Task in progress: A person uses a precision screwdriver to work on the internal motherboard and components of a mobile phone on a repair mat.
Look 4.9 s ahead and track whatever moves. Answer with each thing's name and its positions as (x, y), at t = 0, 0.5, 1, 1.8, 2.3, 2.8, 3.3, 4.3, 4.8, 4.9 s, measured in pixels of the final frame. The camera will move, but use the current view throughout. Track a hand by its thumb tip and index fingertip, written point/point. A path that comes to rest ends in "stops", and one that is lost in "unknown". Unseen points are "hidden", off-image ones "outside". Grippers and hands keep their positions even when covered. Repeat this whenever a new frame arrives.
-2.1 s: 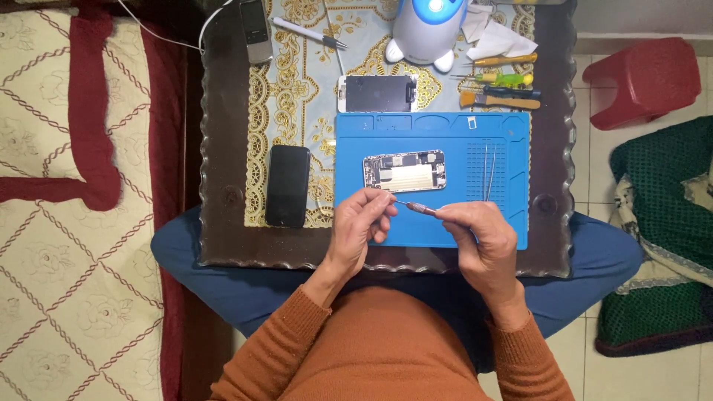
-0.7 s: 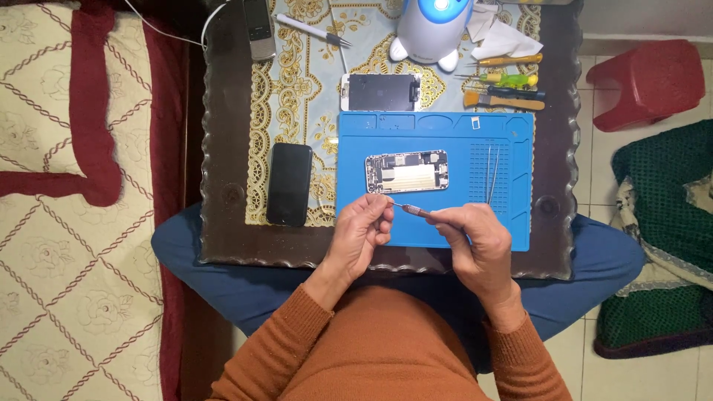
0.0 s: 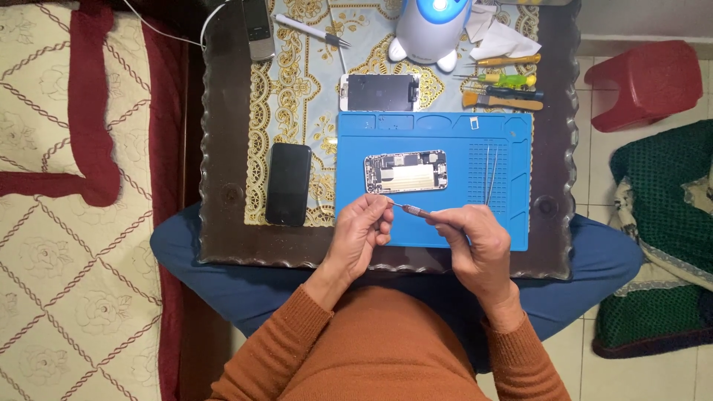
silver precision screwdriver: (427, 214) (429, 215) (435, 212) (434, 201) (412, 182) (400, 182) (397, 182) (381, 172) stops
left hand: (385, 197)/(389, 204) (386, 198)/(390, 205) (379, 198)/(392, 203) (384, 223)/(388, 221) (373, 211)/(369, 187) stops
right hand: (437, 220)/(429, 216) (441, 219)/(435, 215) (447, 212)/(441, 209) (449, 201)/(443, 198) (425, 185)/(419, 182) (407, 185)/(402, 183) (402, 185)/(398, 184) (383, 178)/(390, 171) (378, 172)/(390, 173) (381, 169)/(392, 172)

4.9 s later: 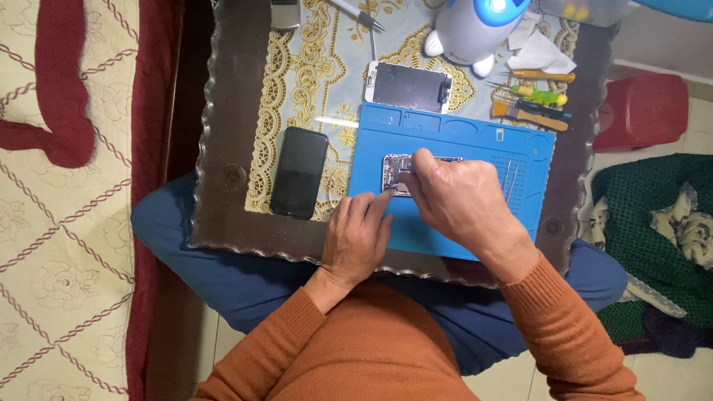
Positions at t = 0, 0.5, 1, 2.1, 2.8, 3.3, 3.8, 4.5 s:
silver precision screwdriver: (405, 176) (407, 173) (412, 168) (457, 195) (466, 228) (465, 232) (463, 229) (462, 226)
left hand: (387, 214)/(389, 194) (389, 215)/(388, 196) (388, 216)/(388, 200) (390, 221)/(391, 203) (392, 226)/(393, 215) (307, 240)/(296, 222) (304, 232)/(295, 218) (376, 256)/(383, 249)
right hand: (411, 173)/(423, 178) (412, 173)/(433, 180) (402, 176)/(424, 166) (451, 214)/(444, 204) (462, 243)/(458, 231) (458, 238)/(455, 232) stops

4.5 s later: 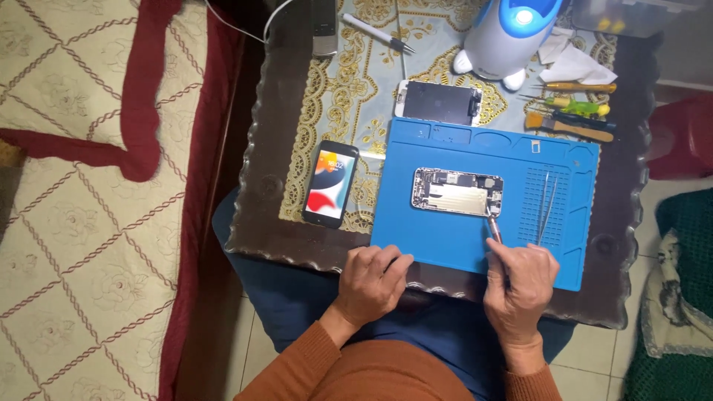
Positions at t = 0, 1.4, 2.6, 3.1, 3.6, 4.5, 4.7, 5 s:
silver precision screwdriver: (496, 235) (499, 237) (495, 239) (494, 236) (492, 237) (517, 191) (514, 150) (504, 142)
right hand: (493, 252)/(487, 246) (496, 255)/(491, 246) (493, 257)/(485, 248) (492, 253)/(485, 245) (489, 254)/(481, 245) (521, 201)/(527, 195) (520, 155)/(523, 153) (515, 143)/(513, 141)

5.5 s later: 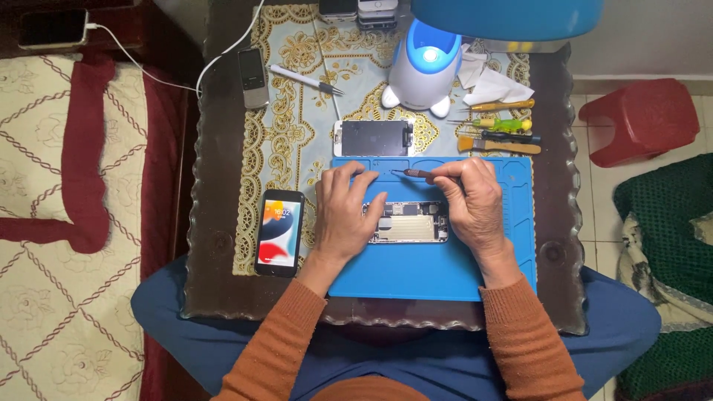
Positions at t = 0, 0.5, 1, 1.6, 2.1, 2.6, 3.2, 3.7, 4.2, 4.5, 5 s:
silver precision screwdriver: (429, 175) (427, 174) (435, 170) (447, 167) (449, 168) (448, 168) (453, 166) (449, 166) (440, 171) stops
left hand: (384, 193)/(376, 178) (384, 194)/(376, 178) (379, 188)/(375, 175) (402, 172)/(400, 162) (401, 170)/(402, 166) (399, 170)/(399, 168) (380, 169)/(383, 168) (375, 174)/(379, 171) (379, 169)/(385, 167) (383, 170)/(388, 169) (386, 170)/(387, 170)
right hand: (435, 176)/(436, 173) (433, 175)/(433, 172) (446, 167)/(441, 168) (468, 160)/(459, 163) (467, 161)/(459, 162) (466, 162)/(459, 162) (470, 158)/(462, 161) (467, 159)/(459, 161) (458, 165)/(450, 164) (453, 165)/(447, 165) (450, 167)/(444, 165)

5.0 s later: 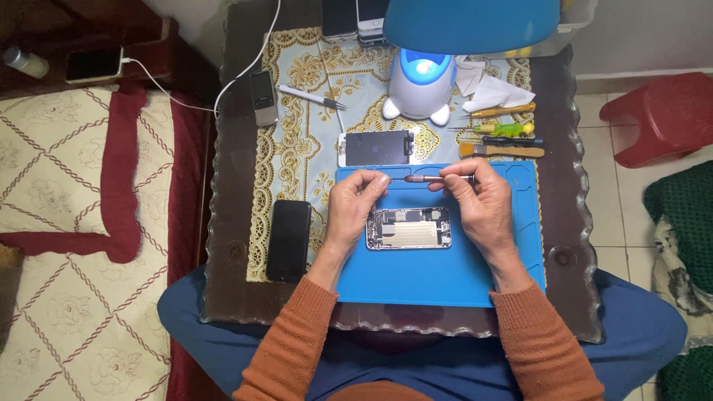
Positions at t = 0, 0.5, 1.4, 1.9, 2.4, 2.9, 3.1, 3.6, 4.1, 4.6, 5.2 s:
silver precision screwdriver: (433, 178) (432, 180) (428, 184) (430, 182) (403, 243) (385, 250) (384, 249) (383, 249) (372, 249) hidden hidden
left hand: (386, 178)/(388, 178) (378, 177)/(386, 182) (377, 178)/(385, 185) (373, 180)/(380, 187) (357, 181)/(369, 188) stops
right hand: (447, 173)/(441, 172) (447, 174)/(441, 173) (440, 181)/(437, 177) (445, 177)/(443, 177) (408, 247)/(409, 239) (388, 254)/(389, 252) (386, 253)/(389, 251) (388, 252)/(390, 253) (375, 251)/(382, 249) (363, 245)/(378, 251) (365, 241)/(356, 233)

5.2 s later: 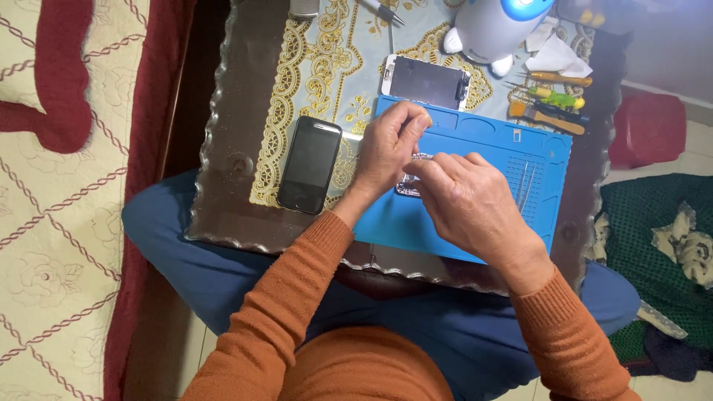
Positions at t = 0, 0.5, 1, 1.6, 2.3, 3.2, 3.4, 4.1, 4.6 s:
silver precision screwdriver: hidden hidden (419, 187) (421, 184) (420, 186) (423, 187) (429, 188) (444, 195) (432, 190)
left hand: (423, 114)/(430, 124) (424, 114)/(430, 124) (422, 113)/(431, 124) (424, 113)/(430, 124) (424, 113)/(430, 124) (422, 111)/(430, 123) (422, 111)/(430, 122) (407, 226)/(401, 227) (407, 222)/(401, 225)
right hand: (420, 180)/(412, 168) (423, 185)/(412, 166) (421, 187)/(413, 165) (426, 181)/(417, 167) (424, 183)/(416, 170) (425, 184)/(417, 167) (430, 186)/(425, 171) (448, 204)/(447, 195) (435, 197)/(436, 192)

